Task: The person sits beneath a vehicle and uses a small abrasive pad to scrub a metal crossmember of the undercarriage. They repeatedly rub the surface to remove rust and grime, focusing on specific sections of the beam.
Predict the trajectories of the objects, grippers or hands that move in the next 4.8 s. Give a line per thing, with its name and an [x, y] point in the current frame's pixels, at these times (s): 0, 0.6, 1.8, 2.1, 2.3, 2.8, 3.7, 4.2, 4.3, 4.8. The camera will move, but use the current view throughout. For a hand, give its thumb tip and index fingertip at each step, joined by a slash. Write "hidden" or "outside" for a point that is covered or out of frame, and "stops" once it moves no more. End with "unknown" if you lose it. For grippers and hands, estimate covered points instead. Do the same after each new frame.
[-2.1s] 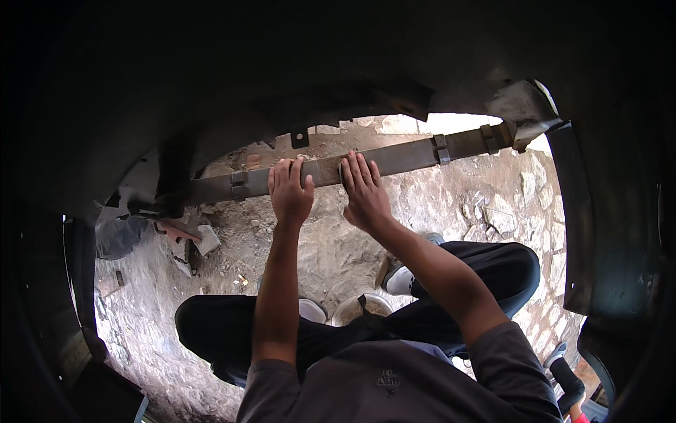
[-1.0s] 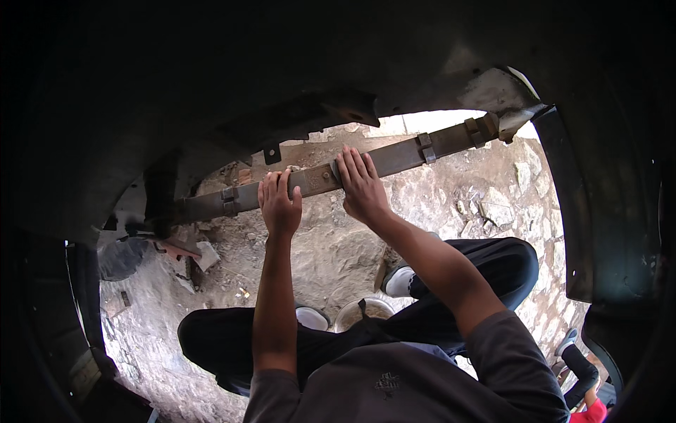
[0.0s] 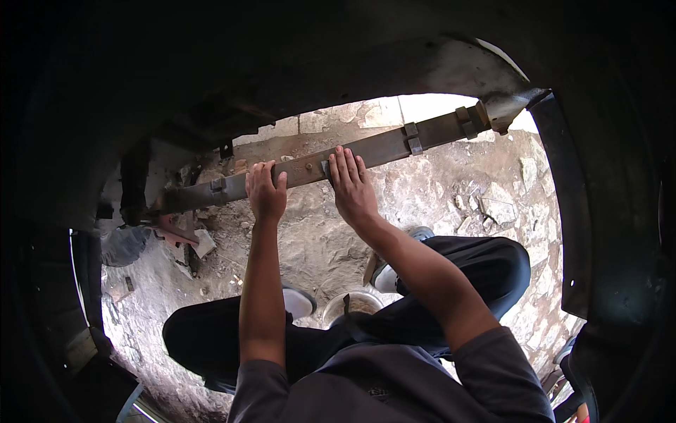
reddish-brown abrasive pad: [328, 170] [327, 165] [339, 157] [341, 172] [336, 158] [329, 161] [358, 215] [354, 211] [355, 217] [361, 217]
left hand: [282, 174]/[272, 160] [281, 173]/[271, 160] [285, 179]/[274, 160] [287, 178]/[275, 160] [286, 178]/[275, 160] [286, 178]/[275, 160] [340, 210]/[340, 199] [333, 210]/[331, 197] [334, 211]/[333, 198] [315, 204]/[311, 191]
right hand: [340, 183]/[334, 154] [339, 175]/[332, 148] [347, 180]/[342, 140] [354, 192]/[346, 156] [349, 180]/[341, 141] [344, 175]/[333, 144] [370, 211]/[360, 203] [378, 202]/[350, 197] [379, 204]/[349, 200] [361, 204]/[352, 201]

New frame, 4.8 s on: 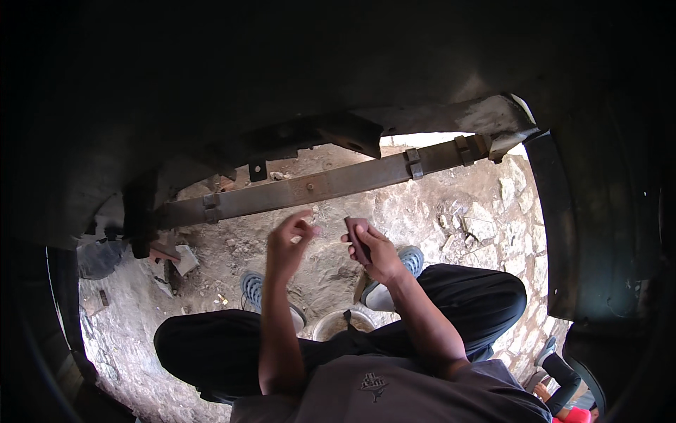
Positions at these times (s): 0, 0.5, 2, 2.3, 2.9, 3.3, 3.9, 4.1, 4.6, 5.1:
reddish-brown abrasive pad: [358, 239] [390, 188] [375, 166] [368, 177] [365, 168] [364, 178] [357, 173] [356, 179] [350, 175] [341, 177]
left hand: [314, 227]/[308, 212] [285, 176]/[283, 175] [287, 180]/[285, 179] stops
right hand: [359, 227]/[348, 223] [383, 193]/[388, 180] [377, 181]/[374, 159] [377, 194]/[371, 165] [367, 180]/[366, 161] [364, 190]/[365, 168] [359, 184]/[359, 165] [356, 192]/[357, 169] [349, 189]/[351, 168] [346, 197]/[343, 167]

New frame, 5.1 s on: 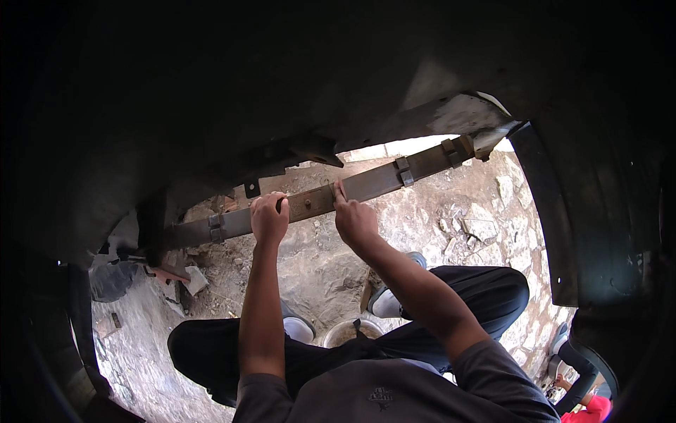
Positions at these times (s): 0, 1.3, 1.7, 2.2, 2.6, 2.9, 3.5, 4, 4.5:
reddish-brown abrasive pad: [337, 191] [323, 245] [325, 242] [316, 204] [305, 212] [311, 212] [304, 215] stops
left hand: [284, 200]/[283, 196] [320, 243]/[317, 239] [324, 241]/[323, 238] [249, 201]/[248, 198] [246, 209]/[242, 208] stops
right hand: [344, 210]/[338, 181] [327, 265]/[333, 237] [323, 249]/[328, 224] [311, 208]/[311, 202] [301, 215]/[303, 211] [307, 214]/[309, 209] [299, 215]/[302, 211] stops

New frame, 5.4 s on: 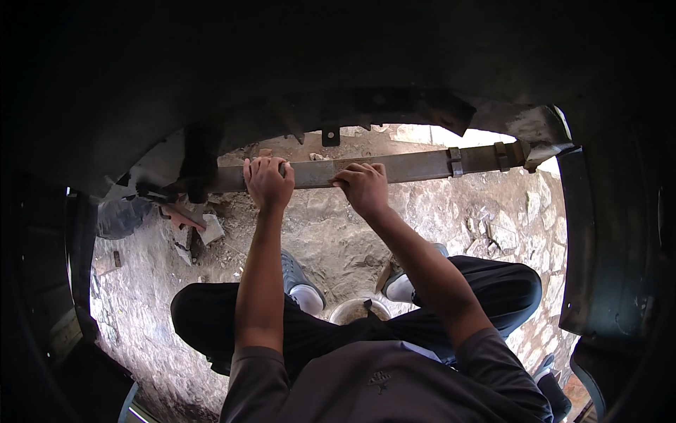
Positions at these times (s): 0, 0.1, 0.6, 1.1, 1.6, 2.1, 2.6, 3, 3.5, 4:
right hand: [334, 182]/[337, 180] [323, 183]/[326, 181] [333, 181]/[335, 178] [337, 180]/[339, 177] [338, 181]/[341, 179] [336, 181]/[338, 179] [338, 182]/[340, 179] [325, 181]/[328, 178] [325, 180]/[327, 177] [319, 181]/[322, 178]

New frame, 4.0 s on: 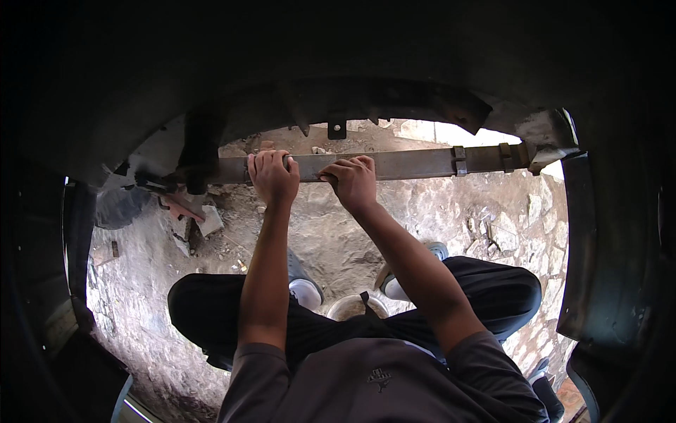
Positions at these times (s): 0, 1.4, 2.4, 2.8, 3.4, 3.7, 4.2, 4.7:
reddish-brown abrasive pad: [328, 178] [358, 220] [342, 215] [325, 181] [327, 173] stops
left hand: [289, 158]/[285, 154] [348, 213]/[349, 207] [348, 210]/[347, 191] [343, 188]/[341, 163] [337, 190]/[347, 159] [335, 193]/[346, 164] [327, 192]/[343, 162] [331, 184]/[343, 161]
right hand: [321, 176]/[325, 173] [362, 205]/[354, 199] [369, 203]/[363, 195] [367, 206]/[362, 199] [360, 209]/[355, 202] [360, 209]/[355, 203] [357, 209]/[351, 203] [353, 211]/[348, 205]

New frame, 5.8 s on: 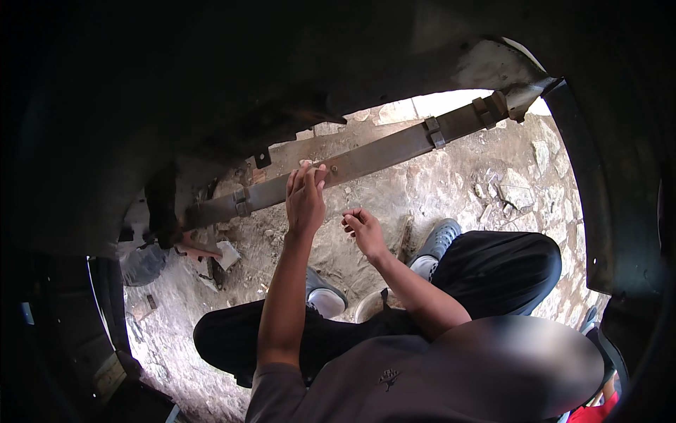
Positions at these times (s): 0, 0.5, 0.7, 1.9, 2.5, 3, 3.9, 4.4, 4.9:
right hand: [346, 216]/[343, 215] [343, 219]/[340, 219] [341, 222]/[338, 223] [325, 248]/[323, 242] [330, 245]/[327, 237] [329, 243]/[327, 237] [347, 213]/[347, 204] [371, 192]/[376, 179] [367, 196]/[370, 183]

